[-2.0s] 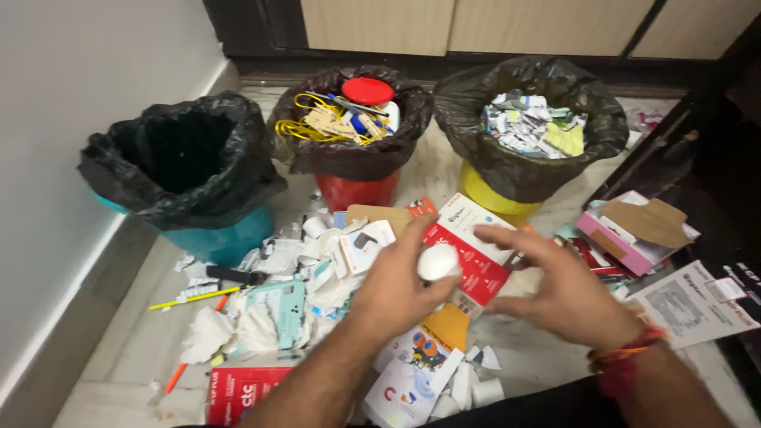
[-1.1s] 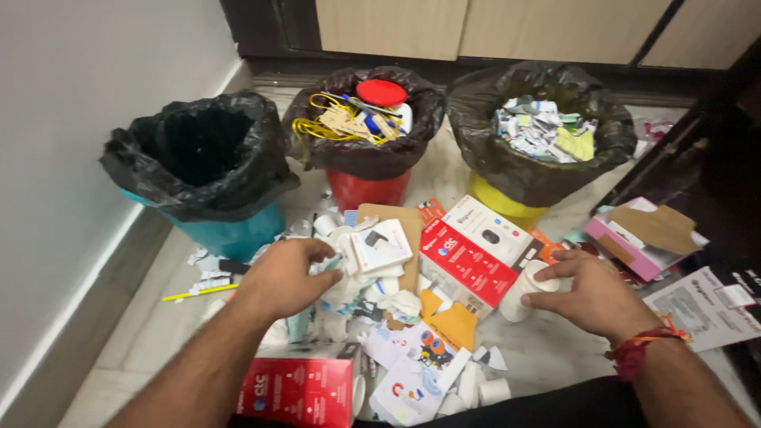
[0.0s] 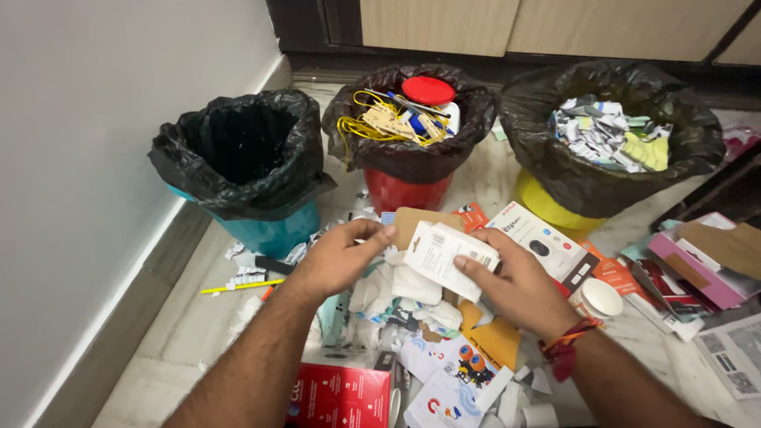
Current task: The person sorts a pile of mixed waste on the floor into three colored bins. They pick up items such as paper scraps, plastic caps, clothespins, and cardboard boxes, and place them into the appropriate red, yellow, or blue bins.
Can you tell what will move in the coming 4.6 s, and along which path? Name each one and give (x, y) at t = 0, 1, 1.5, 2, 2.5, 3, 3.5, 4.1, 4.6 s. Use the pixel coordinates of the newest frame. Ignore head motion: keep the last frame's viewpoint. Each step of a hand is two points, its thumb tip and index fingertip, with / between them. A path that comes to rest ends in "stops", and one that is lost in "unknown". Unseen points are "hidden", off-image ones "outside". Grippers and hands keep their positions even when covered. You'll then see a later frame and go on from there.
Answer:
small white product box: (452, 259) (733, 246) (742, 240) (742, 240) (742, 240) hidden hidden hidden hidden
brown cardboard sheet: (419, 228) (419, 228) (419, 228) (426, 241) (496, 208) (755, 189) (757, 245) (729, 234) (729, 234)
red CP Plus camera box: (542, 294) (542, 294) (542, 294) (542, 294) (542, 294) (542, 294) (542, 294) (499, 256) (493, 247)
white folded tissue: (416, 283) (416, 283) (427, 283) (439, 279) (456, 274) stops
left hand: (390, 236)/(383, 240) (405, 276)/(398, 263) (414, 313)/(433, 262) (390, 300)/(369, 288) (424, 280)/(407, 262) (435, 267)/(421, 209) (429, 273)/(415, 211) (403, 311)/(407, 261) (401, 301)/(406, 257)
right hand: (458, 265)/(455, 250) (723, 253)/(758, 241) (486, 268)/(479, 260) (441, 288)/(440, 275) (550, 235)/(536, 223) outside (753, 254)/outside (477, 280)/(489, 226) (482, 283)/(505, 217)

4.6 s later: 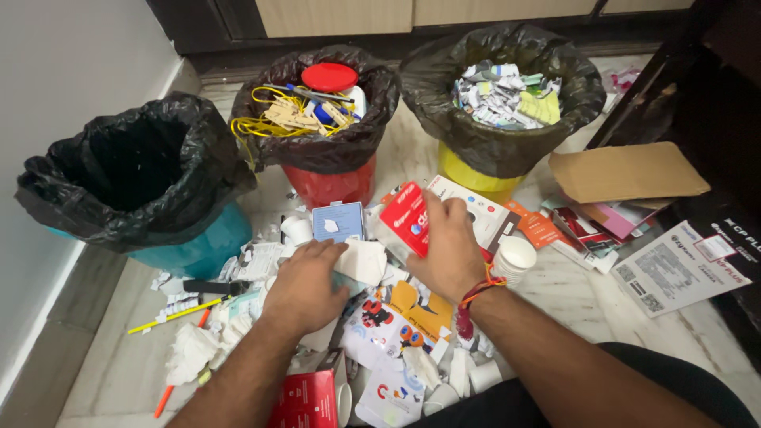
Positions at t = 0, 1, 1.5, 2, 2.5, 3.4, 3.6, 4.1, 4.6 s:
stack of white paper cups: (512, 260) (512, 260) (512, 260) (505, 269) (436, 248) (423, 243) (422, 239) stops
red CP Plus camera box: (410, 222) (609, 243) (602, 286) (613, 283) stops
red and white camera box: (478, 212) (478, 212) (478, 212) (478, 212) (478, 212) (478, 212) (478, 212) (458, 219) (515, 200)
left hand: (342, 291)/(341, 246) (357, 269)/(354, 225) (358, 271)/(355, 227) (355, 270)/(352, 230) stops
right hand: (416, 257)/(427, 189) (609, 241)/(663, 194) (573, 261)/(596, 216) (501, 286)/(496, 240) (436, 253)/(435, 216) (424, 262)/(416, 205) (422, 268)/(412, 182) (472, 259)/(484, 191) (538, 245)/(555, 174)

